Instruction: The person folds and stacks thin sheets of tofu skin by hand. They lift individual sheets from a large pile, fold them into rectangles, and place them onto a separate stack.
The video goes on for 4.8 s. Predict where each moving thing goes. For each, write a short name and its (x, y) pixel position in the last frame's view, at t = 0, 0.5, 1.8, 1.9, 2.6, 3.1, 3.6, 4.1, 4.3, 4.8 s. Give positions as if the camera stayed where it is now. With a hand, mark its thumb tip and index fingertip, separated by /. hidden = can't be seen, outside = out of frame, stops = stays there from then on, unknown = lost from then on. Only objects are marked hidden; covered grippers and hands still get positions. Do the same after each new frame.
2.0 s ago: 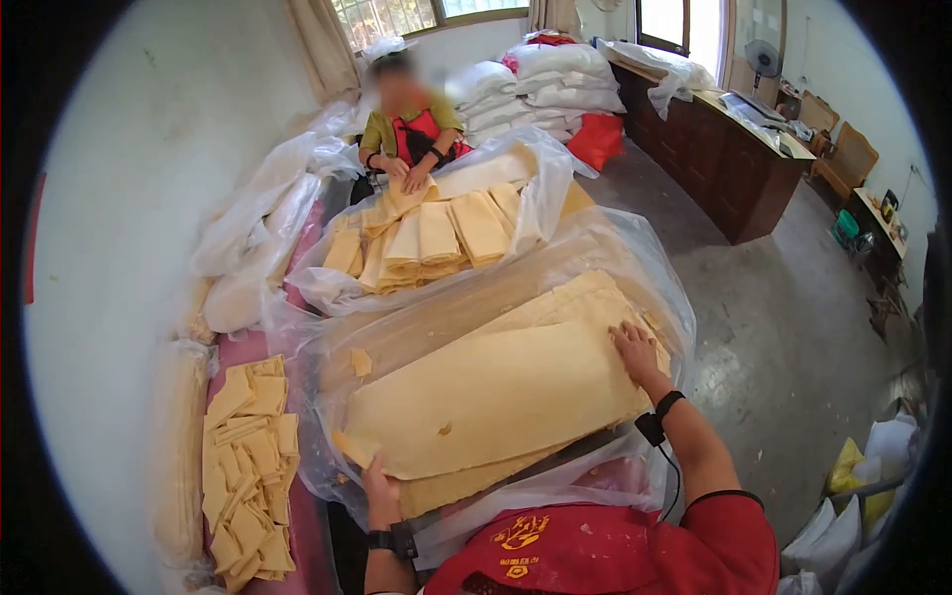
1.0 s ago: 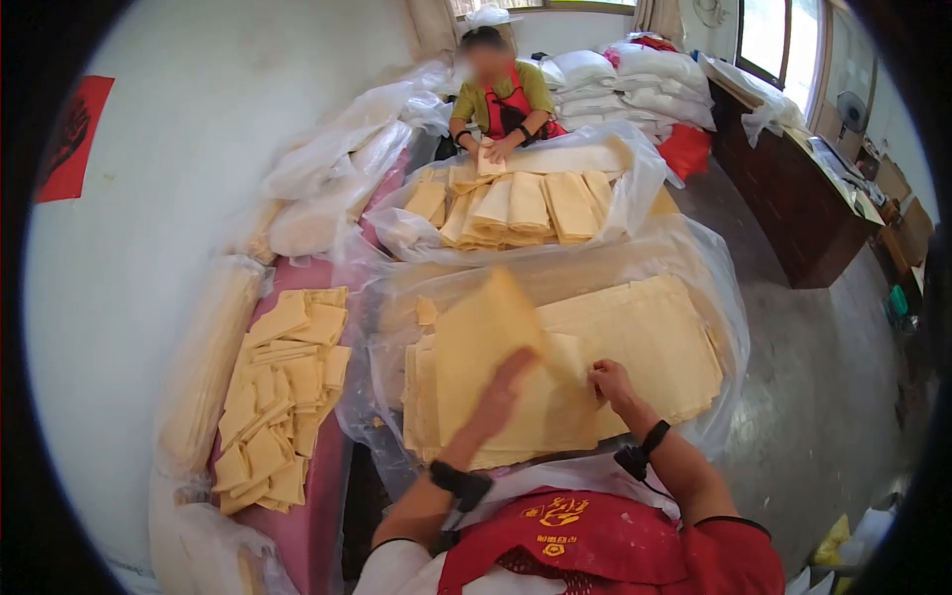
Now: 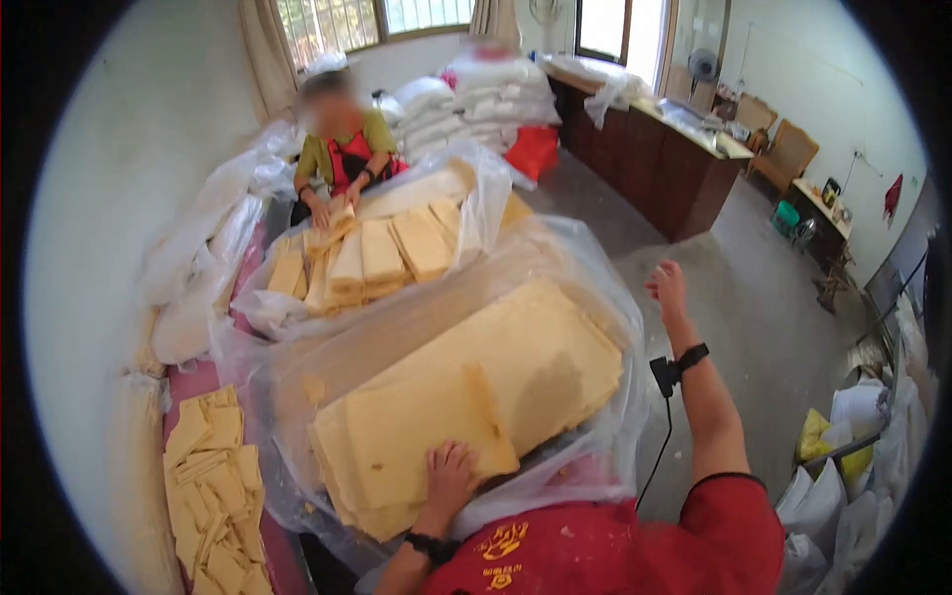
thin yellow tofu skin sheet: (427, 434) (424, 435) (447, 410) (453, 407) (446, 404) (456, 403) (451, 415) (467, 436) (465, 439) (457, 443)
left hand: (482, 481)/(476, 456) (456, 474)/(455, 461) (455, 499)/(451, 467) (460, 499)/(452, 466) (425, 455)/(425, 463) (415, 434)/(411, 430) (433, 462)/(420, 453) (416, 444)/(408, 435) (462, 448)/(451, 424) (443, 451)/(431, 428)
right hand: (649, 280)/(651, 272) (493, 450)/(474, 442) (503, 433)/(491, 440) (506, 431)/(493, 439) (484, 419)/(472, 419) (487, 431)/(471, 414) (492, 433)/(477, 425) (490, 415)/(499, 409) (492, 414)/(497, 408) (485, 459)/(466, 423)

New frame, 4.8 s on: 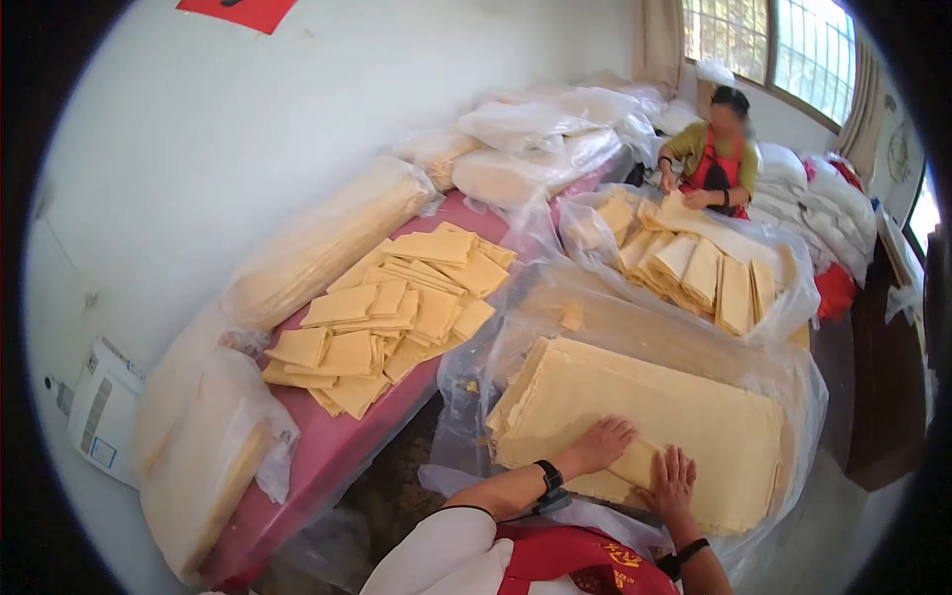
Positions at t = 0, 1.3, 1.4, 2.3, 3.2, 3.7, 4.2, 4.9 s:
thin yellow tofu skin sheet: (625, 458) (430, 249) stops
thin yellow tofu skin sheet: (647, 416) (647, 416) (647, 435) (654, 431) (678, 432) (796, 453) (710, 412) (667, 412)
left hand: (625, 456)/(638, 433) (532, 423)/(527, 413) (535, 421)/(529, 413) (541, 428)/(538, 412) (599, 451)/(613, 423) (604, 459)/(621, 424) (627, 443)/(632, 419) (608, 358)/(620, 352)
right hand: (638, 490)/(660, 454) (629, 492)/(636, 463) (627, 491)/(635, 463) (553, 443)/(561, 447) (669, 461)/(660, 460) (893, 454)/(889, 443) (656, 446)/(667, 415) (744, 487)/(759, 470)

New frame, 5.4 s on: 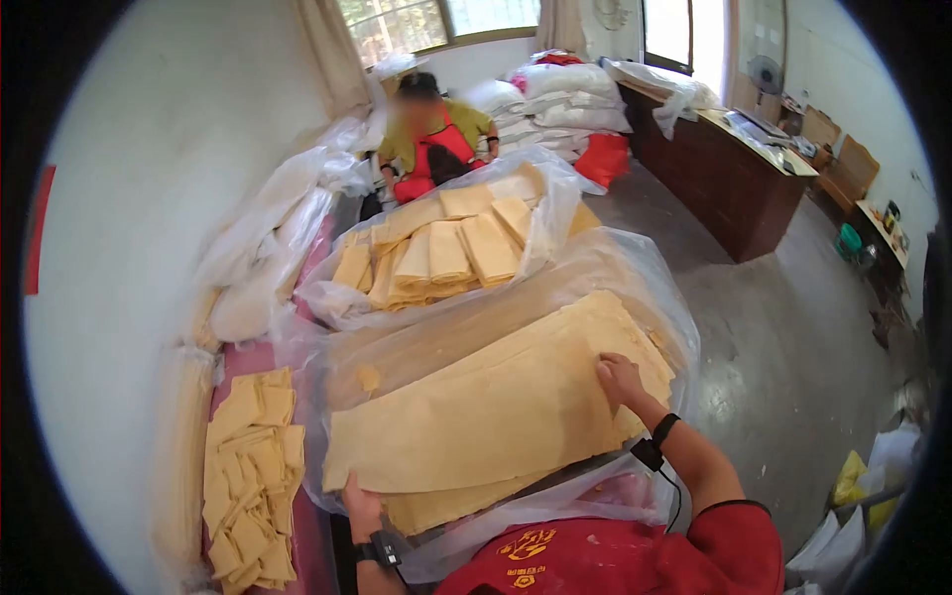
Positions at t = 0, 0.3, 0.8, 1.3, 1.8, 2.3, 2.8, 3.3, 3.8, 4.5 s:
thin yellow tofu skin sheet: (479, 424) (459, 427) (492, 416) (486, 354) (468, 427) (466, 442) (463, 441) (482, 455) (484, 463) (328, 389)
left hand: (349, 468)/(356, 458) (336, 433)/(339, 420) (522, 480)/(523, 446) (481, 463)/(470, 427) (461, 492)/(456, 466) (440, 473)/(445, 469) (467, 499)/(449, 476) (444, 466)/(438, 455) (477, 466)/(467, 443) (309, 432)/(308, 429)
right hand: (600, 373)/(599, 360) (573, 391)/(579, 388) (563, 385)/(556, 392) (514, 338)/(516, 336) (514, 472)/(498, 470) (478, 466)/(458, 451) (511, 461)/(500, 449) (501, 426)/(507, 420) (489, 459)/(478, 433) (528, 438)/(518, 409)

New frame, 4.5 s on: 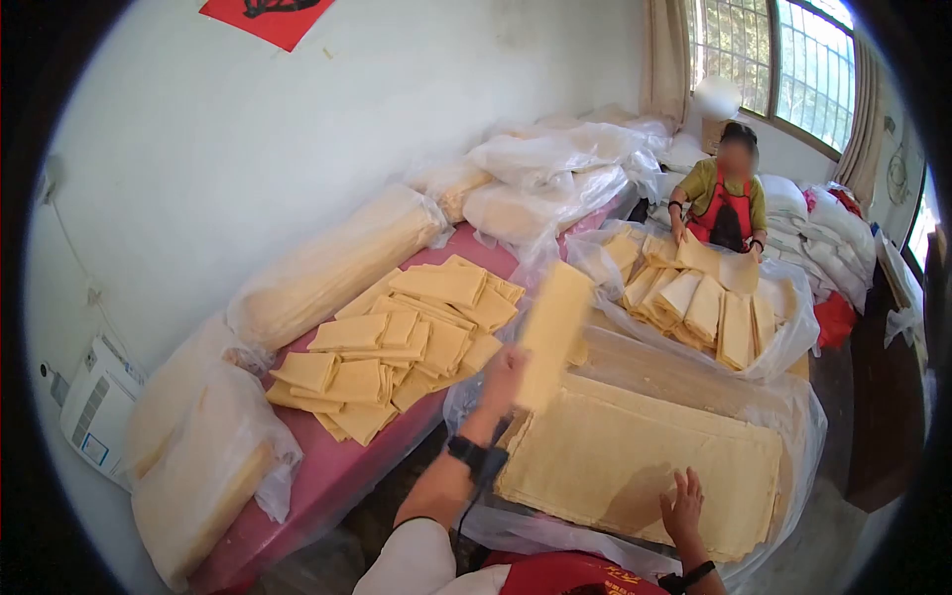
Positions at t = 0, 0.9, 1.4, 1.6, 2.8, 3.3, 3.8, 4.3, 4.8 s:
thin yellow tofu skin sheet: (552, 336) (456, 283) stops
thin yellow tofu skin sheet: (640, 461) (640, 461) (661, 461) (656, 463) (815, 457) (714, 437) (674, 443) (637, 448) (652, 452)
left hand: (529, 360)/(527, 357) (538, 463)/(531, 456) (572, 443)/(568, 445) (578, 442)/(575, 432) (629, 501)/(649, 465) (648, 465)/(644, 438) (581, 429)/(592, 426) (522, 412)/(531, 407) (647, 497)/(675, 481)
right hand: (662, 500)/(678, 474) (622, 519)/(619, 492) (587, 496)/(606, 464) (587, 452)/(591, 454) (905, 446)/(901, 434) (657, 460)/(662, 446) (693, 491)/(702, 473) (728, 496)/(736, 490) (716, 501)/(723, 494)

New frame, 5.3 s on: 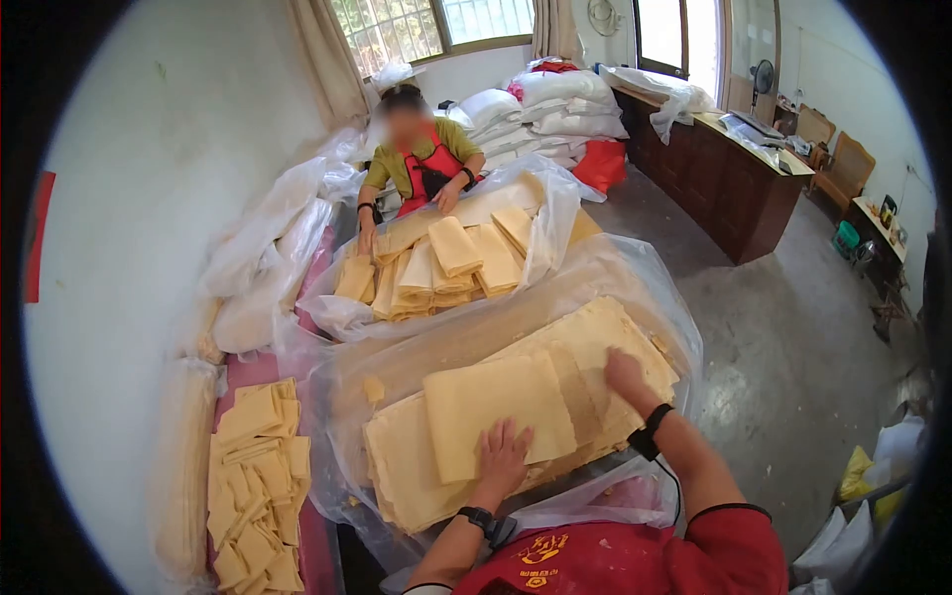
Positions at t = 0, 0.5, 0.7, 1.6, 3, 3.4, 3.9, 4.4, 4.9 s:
thin yellow tofu skin sheet: (498, 414) (505, 410) (508, 407) (478, 426) (494, 456) (482, 458) (478, 469) (257, 420) (255, 429)
left hand: (521, 454)/(530, 428) (531, 447)/(540, 423) (538, 447)/(547, 423) (481, 478)/(477, 469) (455, 461)/(450, 445) (501, 461)/(492, 437) (454, 462)/(447, 456) (309, 457)/(307, 454) (404, 495)/(390, 487)
right hand: (616, 362)/(616, 358) (590, 404)/(594, 408) (585, 399)/(584, 415) (520, 481)/(514, 470) (532, 437)/(538, 433) (511, 459)/(507, 437) (519, 479)/(502, 443) (530, 445)/(520, 413) (573, 363)/(573, 349)

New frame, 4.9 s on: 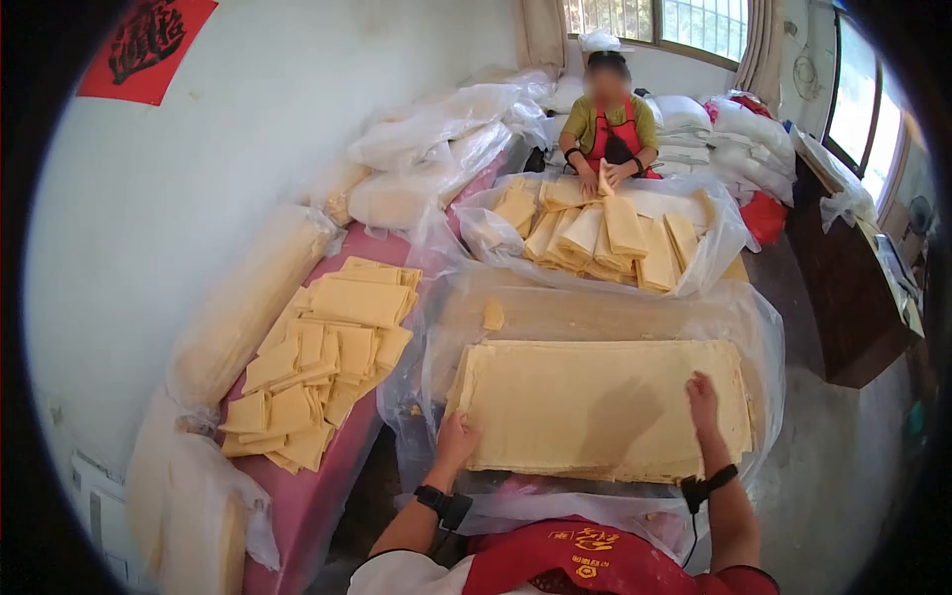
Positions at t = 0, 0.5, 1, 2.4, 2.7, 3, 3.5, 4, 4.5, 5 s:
thin yellow tofu skin sheet: (598, 406) (598, 406) (599, 406) (698, 371) (701, 356) (654, 401) (672, 356) (606, 397) (595, 414) (606, 427)
left hand: (477, 430)/(466, 416) (477, 436)/(474, 431) (504, 427)/(500, 418) (548, 438)/(541, 402) (595, 420)/(587, 393) (533, 400)/(560, 399) (582, 323)/(606, 316) (453, 381)/(463, 372) (529, 375)/(536, 351) (539, 436)/(543, 402)
right hand: (687, 386)/(692, 374) (616, 426)/(623, 409) (528, 440)/(531, 443) (748, 349)/(737, 341) (654, 373)/(647, 375) (572, 480)/(564, 465) (697, 409)/(703, 394) (693, 417)/(701, 401) (664, 415)/(668, 412) (682, 417)/(691, 406)

